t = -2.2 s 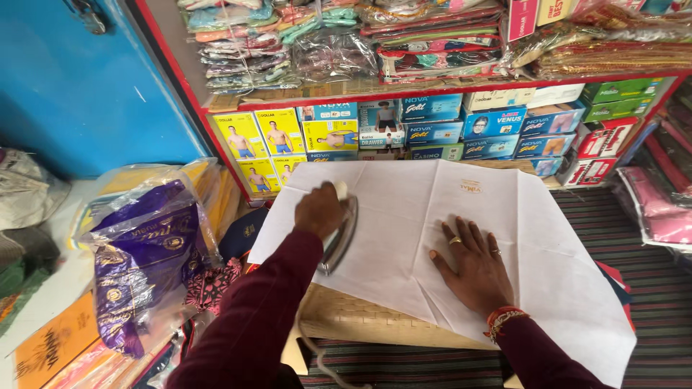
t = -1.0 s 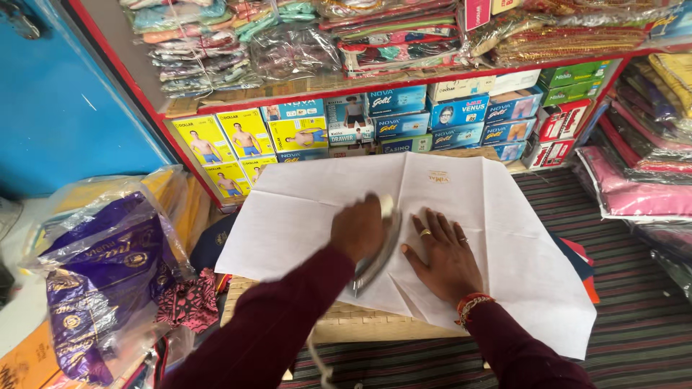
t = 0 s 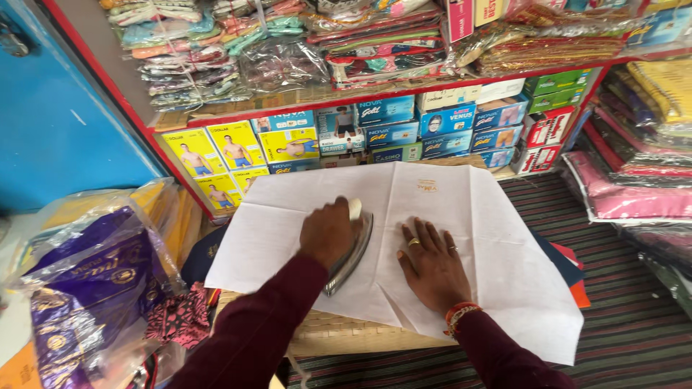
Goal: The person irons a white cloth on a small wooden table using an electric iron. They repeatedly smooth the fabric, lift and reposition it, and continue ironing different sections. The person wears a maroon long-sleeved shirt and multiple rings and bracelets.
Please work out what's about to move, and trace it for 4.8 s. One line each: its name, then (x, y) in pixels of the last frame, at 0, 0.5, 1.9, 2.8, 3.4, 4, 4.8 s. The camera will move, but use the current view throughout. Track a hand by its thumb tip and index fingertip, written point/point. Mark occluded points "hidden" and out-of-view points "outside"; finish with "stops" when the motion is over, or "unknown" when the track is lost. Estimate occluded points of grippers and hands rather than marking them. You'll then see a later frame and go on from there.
electric iron: (348, 249) (316, 258) (344, 294) (351, 241) (315, 241) (310, 226) (301, 228)
left hand: (362, 219)/(344, 212) (344, 240)/(326, 225) (370, 292)/(358, 274) (371, 210)/(342, 209) (332, 209)/(306, 200) (327, 196)/(300, 193) (312, 197)/(290, 195)

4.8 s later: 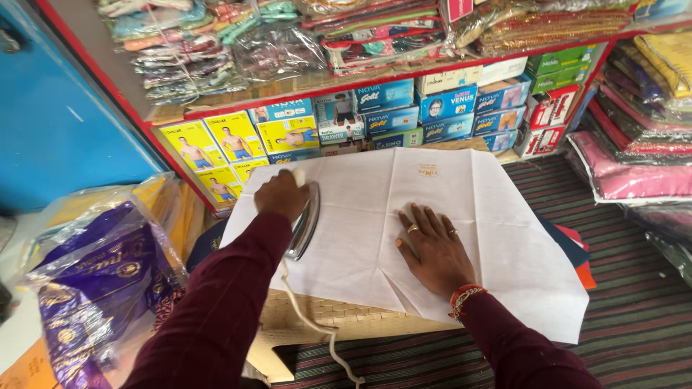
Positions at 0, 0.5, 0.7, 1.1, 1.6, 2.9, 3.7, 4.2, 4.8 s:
electric iron: (302, 217) (328, 268) (317, 275) (301, 233) (272, 219) (328, 229) (325, 257) (334, 242) (354, 258)
white cloth: (396, 232) (396, 232) (396, 232) (373, 233) (356, 226) (372, 231) stops
left hand: (312, 185)/(289, 183) (341, 237)/(322, 231) (328, 235)/(308, 235) (298, 196)/(277, 208) (266, 185)/(246, 197) (338, 196)/(315, 197) (336, 221)/(313, 220) (347, 208)/(325, 207) (369, 223)/(348, 222)
right hand: (399, 242)/(403, 212) (389, 241)/(395, 211) (376, 249)/(383, 216) (349, 263)/(356, 230) (307, 259)/(317, 233) (418, 247)/(424, 217) (445, 252)/(449, 215) (456, 255)/(455, 221) (452, 254)/(452, 222)

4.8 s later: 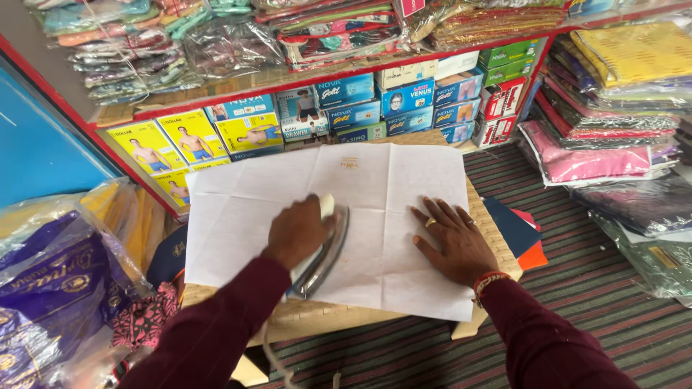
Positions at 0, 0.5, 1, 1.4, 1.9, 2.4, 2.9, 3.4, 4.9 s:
electric iron: (322, 250) (340, 237) (372, 231) (341, 228) (328, 251) (324, 274) (330, 290) (371, 243) (330, 255)
left hand: (335, 214)/(314, 215) (358, 203)/(336, 201) (387, 197)/(367, 195) (363, 198)/(339, 193) (354, 242)/(337, 219) (352, 276)/(342, 251) (354, 292)/(347, 268) (392, 224)/(372, 211) (352, 227)/(331, 215)

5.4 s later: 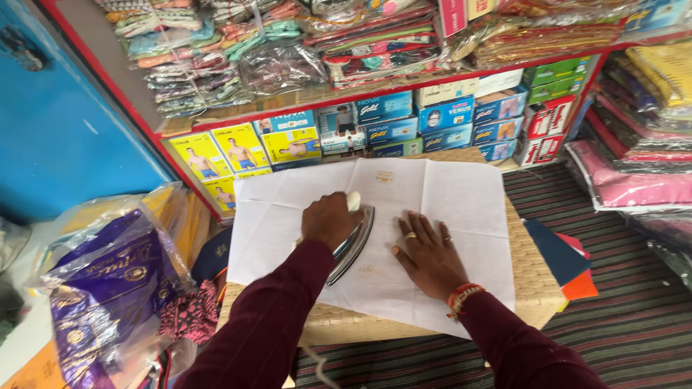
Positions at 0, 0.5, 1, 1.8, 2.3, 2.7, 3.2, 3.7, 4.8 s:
electric iron: (351, 240) (330, 264) (339, 253) (304, 235) (272, 214) (272, 220) (321, 237) (344, 221) (349, 191)
white cloth: (376, 238) (376, 238) (376, 238) (358, 240) (347, 239) (343, 247) (362, 249) (371, 240) (371, 240)
left hand: (363, 212)/(342, 209) (343, 233)/(323, 231) (352, 224)/(331, 221) (302, 198)/(285, 208) (266, 181)/(251, 192) (269, 187)/(252, 197) (328, 207)/(308, 208) (353, 190)/(334, 191) (359, 163)/(338, 162)
right hand: (393, 249)/(401, 217) (395, 250)/(401, 218) (395, 252)/(399, 220) (350, 263)/(358, 224) (299, 285)/(303, 247) (278, 319)/(279, 274) (380, 241)/(389, 209) (401, 228)/(411, 203) (403, 225)/(416, 203)

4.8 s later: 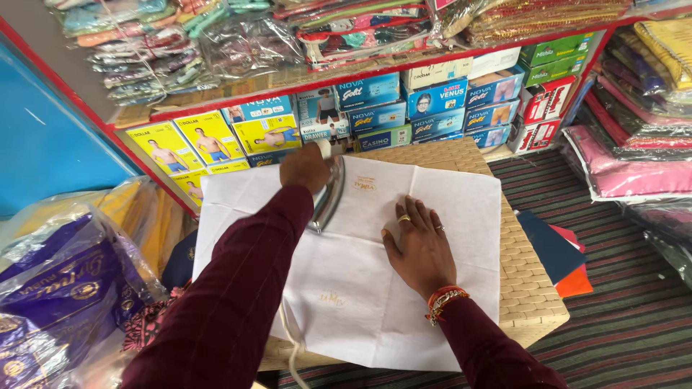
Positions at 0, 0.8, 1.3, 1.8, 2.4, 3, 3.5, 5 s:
electric iron: (328, 189) (353, 221) (366, 199) (381, 202) (394, 197) (381, 209) (372, 245) (340, 222)
left hand: (338, 157)/(315, 157) (365, 190)/(344, 188) (381, 169)/(359, 167) (397, 169)/(374, 165) (411, 165)/(388, 160) (397, 175)/(374, 172) (387, 212)/(364, 205) (351, 190)/(328, 182)
right hand: (387, 231)/(402, 204) (396, 225)/(406, 201) (395, 226)/(408, 199) (422, 226)/(427, 186) (422, 207)/(428, 184) (408, 213)/(420, 193) (411, 213)/(409, 229) (405, 235)/(389, 218)

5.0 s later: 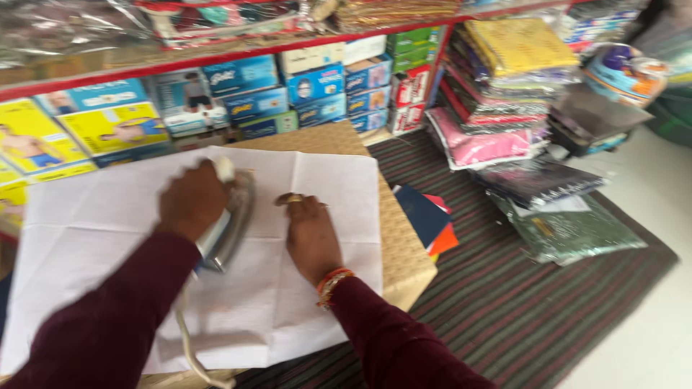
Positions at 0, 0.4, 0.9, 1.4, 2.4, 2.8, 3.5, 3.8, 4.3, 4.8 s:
electric iron: (228, 218) (201, 245) (202, 216) (219, 214) (256, 242) (232, 278) (46, 283) outside outside outside
white cloth: (211, 257) (211, 257) (211, 257) (211, 257) (211, 257) (211, 257) (216, 264) (210, 261) (191, 245) (177, 246)
left hand: (236, 182)/(209, 176) (216, 201)/(179, 203) (217, 174)/(179, 178) (235, 168)/(201, 170) (267, 206)/(238, 203) (245, 241)/(214, 239) (14, 226)/outside outside outside outside
right hand: (297, 222)/(278, 206) (301, 236)/(275, 222) (299, 238)/(280, 232) (292, 237)/(282, 232) (303, 223)/(301, 228) (296, 238)/(286, 233) (215, 326)/(205, 272) (157, 326)/(160, 266) (114, 306)/(120, 256) (112, 295)/(123, 245)

